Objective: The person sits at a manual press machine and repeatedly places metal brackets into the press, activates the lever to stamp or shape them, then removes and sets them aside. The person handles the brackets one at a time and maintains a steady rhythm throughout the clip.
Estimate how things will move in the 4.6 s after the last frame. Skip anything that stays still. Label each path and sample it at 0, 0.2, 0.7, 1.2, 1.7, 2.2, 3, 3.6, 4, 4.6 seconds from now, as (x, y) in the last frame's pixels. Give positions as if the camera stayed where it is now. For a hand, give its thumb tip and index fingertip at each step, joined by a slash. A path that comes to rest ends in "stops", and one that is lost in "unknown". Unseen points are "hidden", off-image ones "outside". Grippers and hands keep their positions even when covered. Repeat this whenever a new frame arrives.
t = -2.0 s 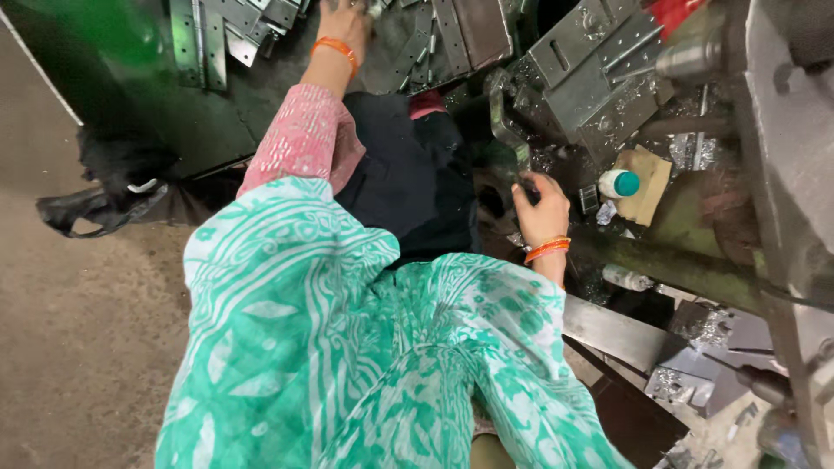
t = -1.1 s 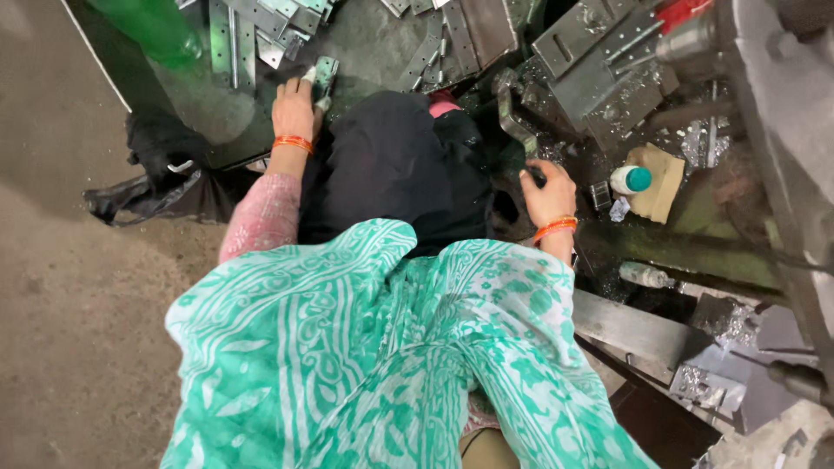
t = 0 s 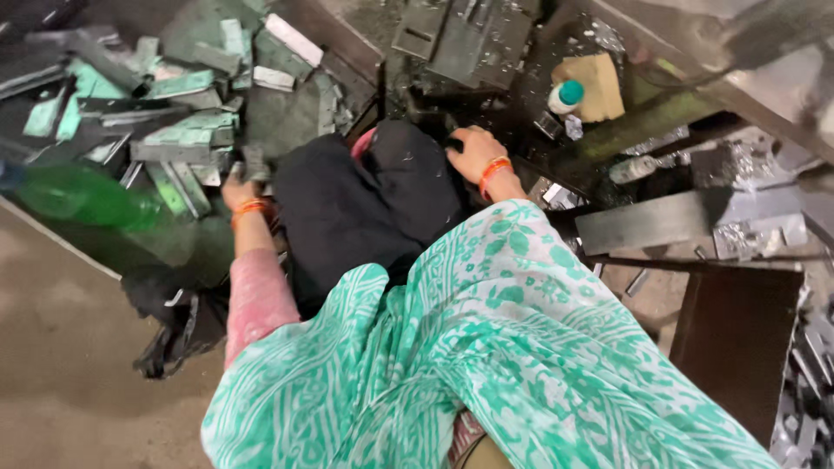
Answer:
metal lever with black handle: (446, 122) (444, 126) (446, 125) (450, 132) (454, 161) (456, 151) (458, 152) (459, 171) (457, 143) (461, 156)
steel hinge bracket with holes: (254, 164) (248, 135) (422, 19) (455, 64) (465, 52) (464, 49) (473, 35) (469, 45) (476, 25) (476, 27)
left hand: (267, 164)/(238, 145) (253, 142)/(240, 130) (412, 63)/(403, 34) (446, 116)/(453, 100) (452, 103)/(467, 85) (454, 93)/(455, 72) (463, 76)/(464, 60) (467, 79)/(469, 63) (471, 57)/(473, 37) (470, 57)/(469, 41)
right hand: (449, 152)/(454, 136) (450, 153)/(453, 140) (450, 161)/(451, 149) (450, 175)/(453, 160) (453, 198)/(459, 181) (458, 194)/(463, 175) (461, 192)/(464, 174) (457, 197)/(459, 178) (465, 183)/(467, 167) (462, 186)/(464, 171)

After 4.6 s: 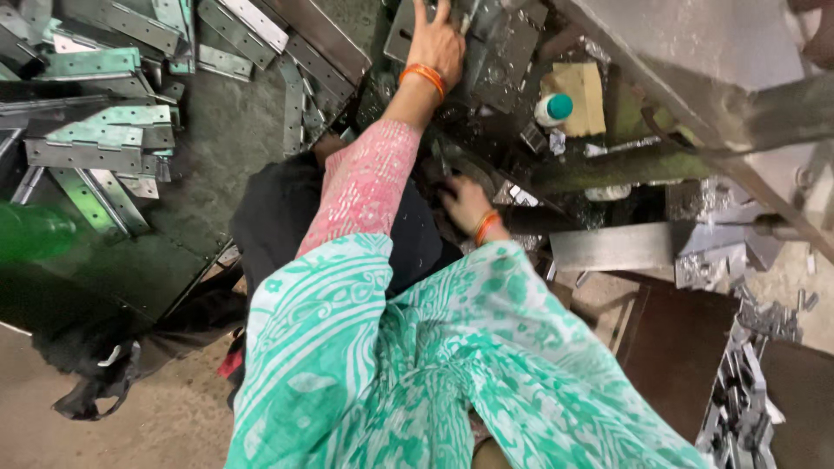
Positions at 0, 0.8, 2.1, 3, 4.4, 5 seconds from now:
metal lever with black handle: (440, 162) (436, 144) (437, 149) (434, 145) (446, 147) (447, 168)
steel hinge bracket with holes: (465, 16) (446, 36) (445, 54) (452, 34) (465, 16) (467, 9)
left hand: (456, 50)/(456, 30) (435, 93)/(435, 74) (438, 96)/(435, 61) (445, 76)/(442, 55) (461, 56)/(458, 40) (464, 61)/(462, 37)
right hand: (437, 192)/(440, 174) (434, 176)/(433, 166) (448, 115)/(450, 84) (438, 190)/(444, 165) (450, 180)/(453, 158) (440, 193)/(436, 171)

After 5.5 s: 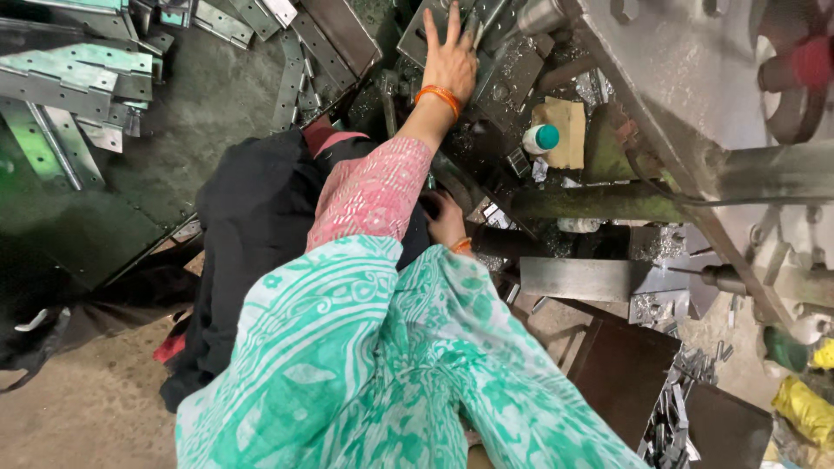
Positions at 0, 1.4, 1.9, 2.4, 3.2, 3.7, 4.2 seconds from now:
metal lever with black handle: (431, 182) (434, 138) (435, 142) (435, 142) (423, 132) (419, 147) (421, 158)
steel hinge bracket with holes: (483, 23) (365, 0) hidden hidden outside stops
steel hinge bracket with holes: (223, 25) (223, 25) (239, 48) (253, 69) (216, 79) (417, 32) (454, 52)
left hand: (473, 59)/(476, 30) (379, 24)/(374, 20) unknown
right hand: (417, 210)/(418, 189) (440, 168)/(445, 151) (447, 182)/(451, 163) (450, 184)/(453, 165) (427, 166)/(434, 149) (412, 183)/(416, 170) (413, 196)/(417, 176)

